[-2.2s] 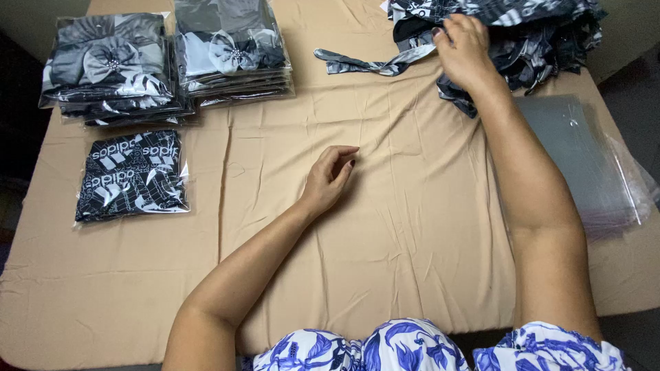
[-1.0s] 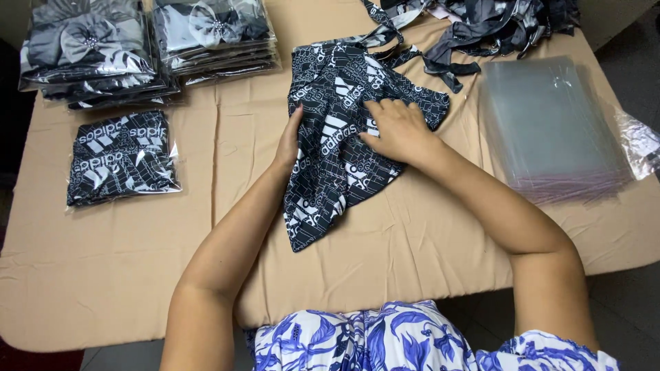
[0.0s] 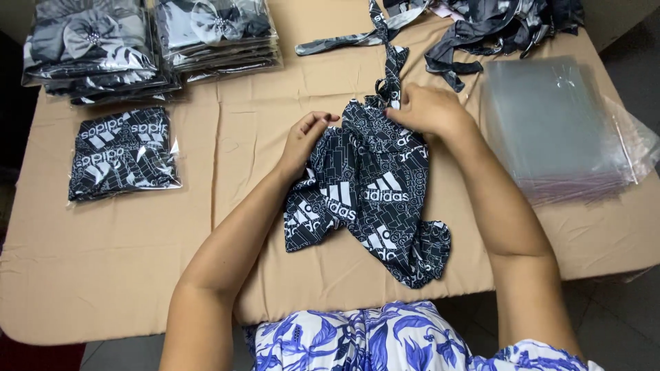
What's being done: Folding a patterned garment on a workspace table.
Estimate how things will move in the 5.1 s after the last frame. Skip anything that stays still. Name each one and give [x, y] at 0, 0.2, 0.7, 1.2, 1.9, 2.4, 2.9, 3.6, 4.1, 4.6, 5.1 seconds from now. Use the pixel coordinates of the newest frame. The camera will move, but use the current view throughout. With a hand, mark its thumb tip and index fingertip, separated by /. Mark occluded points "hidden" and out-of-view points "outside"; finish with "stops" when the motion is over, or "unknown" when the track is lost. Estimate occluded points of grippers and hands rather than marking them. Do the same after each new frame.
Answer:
black adidas-print garment with straps: [366, 188] [367, 190] [369, 189] [341, 155] [365, 176] [357, 190] [358, 186] [353, 183] [352, 178] [353, 185] [358, 184]
left hand: [327, 119]/[334, 115] [337, 128]/[341, 114] [381, 142]/[358, 107] [339, 97]/[339, 105] [292, 121]/[295, 115] [319, 131]/[326, 96] [350, 115]/[337, 101] [336, 109]/[322, 107] [280, 64]/[287, 40] [296, 100]/[300, 83] [364, 107]/[351, 86]
right hand: [384, 112]/[403, 113] [385, 132]/[401, 129] [369, 90]/[370, 79] [395, 135]/[378, 74] [377, 107]/[377, 99] [364, 109]/[371, 100] [382, 103]/[390, 98] [369, 106]/[377, 100] [368, 121]/[382, 97] [369, 128]/[365, 105] [371, 96]/[361, 80]

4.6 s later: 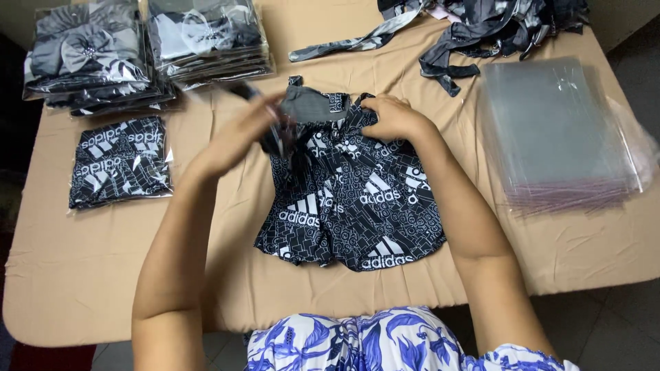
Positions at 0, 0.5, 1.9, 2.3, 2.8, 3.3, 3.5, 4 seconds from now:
left hand: [285, 106]/[291, 88] [358, 110]/[344, 89] [347, 87]/[344, 106] [336, 57]/[343, 59] [323, 106]/[328, 93] [322, 107]/[324, 102] [322, 95]/[322, 88] [338, 96]/[326, 75]
right hand: [364, 131]/[360, 108] [364, 99]/[354, 83] [357, 89]/[352, 89] [346, 111]/[344, 111] [370, 79]/[362, 75] [368, 90]/[360, 87] [367, 93]/[357, 87] [345, 97]/[346, 90]

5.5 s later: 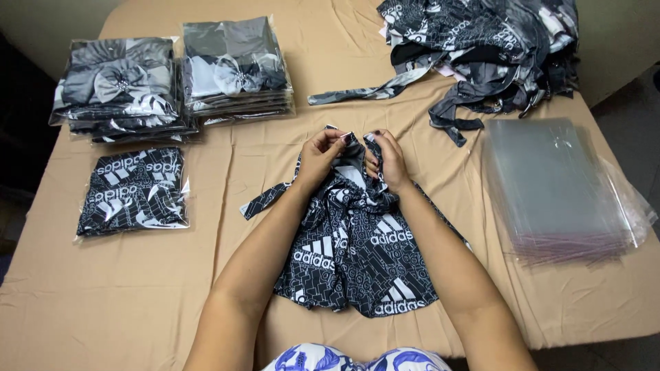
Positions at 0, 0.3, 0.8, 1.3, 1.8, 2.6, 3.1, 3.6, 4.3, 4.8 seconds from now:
left hand: [347, 140]/[346, 135] [350, 143]/[349, 136] [351, 147]/[351, 137] [351, 148]/[352, 138] [350, 149]/[353, 141] [353, 157]/[356, 148] [341, 144]/[339, 138] [343, 146]/[341, 138] [345, 141]/[346, 140] [356, 155]/[354, 146]
right hand: [372, 133]/[365, 136] [368, 135]/[363, 137] [352, 152]/[349, 154] [356, 150]/[354, 153] [358, 146]/[362, 144] [368, 139]/[369, 136] [356, 151]/[359, 137] [354, 151]/[358, 144] [363, 147]/[361, 139] [359, 147]/[360, 140]

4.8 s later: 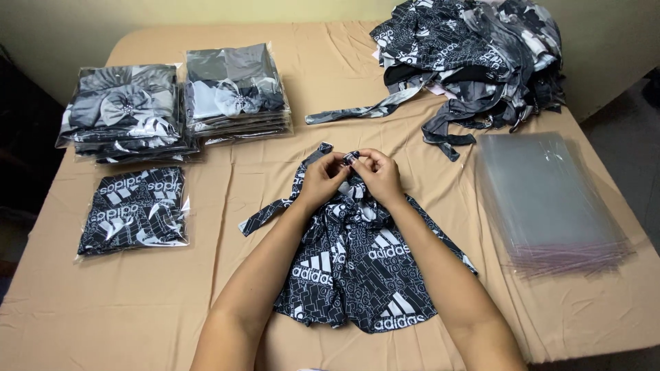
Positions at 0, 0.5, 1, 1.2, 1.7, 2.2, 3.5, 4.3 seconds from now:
left hand: [351, 169]/[349, 161] [351, 174]/[350, 165] [342, 163]/[335, 144] [345, 164]/[340, 143] [344, 163]/[342, 156] stops

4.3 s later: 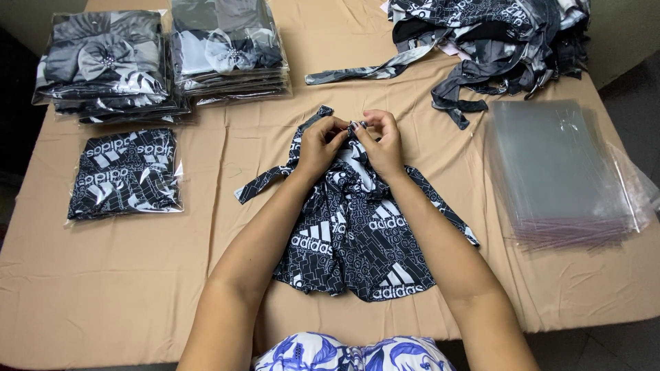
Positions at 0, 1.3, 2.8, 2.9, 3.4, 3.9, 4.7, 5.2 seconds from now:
left hand: [349, 133]/[349, 127] [353, 147]/[355, 139] [355, 145]/[354, 135] [350, 131]/[348, 123] [339, 121]/[336, 115] [342, 123]/[338, 114] [353, 146]/[352, 136] [353, 146]/[350, 137]
right hand: [355, 126]/[362, 120] [359, 125]/[361, 120] [364, 122]/[370, 109] [364, 119]/[370, 111] [343, 139]/[355, 135] [352, 143]/[355, 140] [362, 121]/[361, 121] [363, 121]/[363, 120]

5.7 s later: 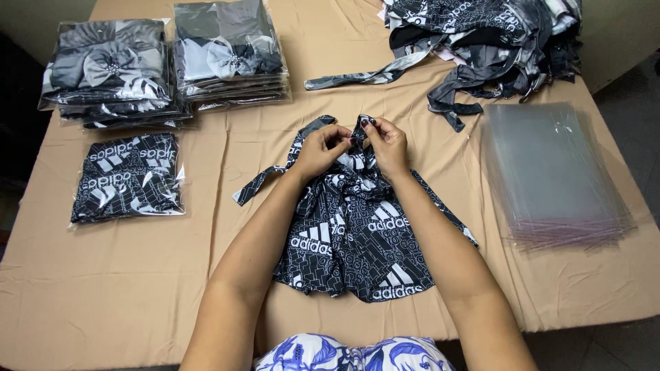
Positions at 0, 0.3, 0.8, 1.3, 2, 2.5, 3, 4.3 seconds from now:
left hand: [352, 143]/[352, 137] [352, 143]/[352, 137] [350, 143]/[352, 137] [328, 116]/[340, 114] [310, 101]/[330, 101] [310, 205]/[305, 183] [282, 190]/[278, 180] [333, 138]/[333, 145]
right hand: [364, 123]/[363, 122] [364, 123]/[363, 123] [365, 122]/[364, 122] [382, 114]/[387, 100] [356, 128]/[350, 141] [352, 130]/[348, 142] [340, 141]/[337, 130] [326, 154]/[324, 164]

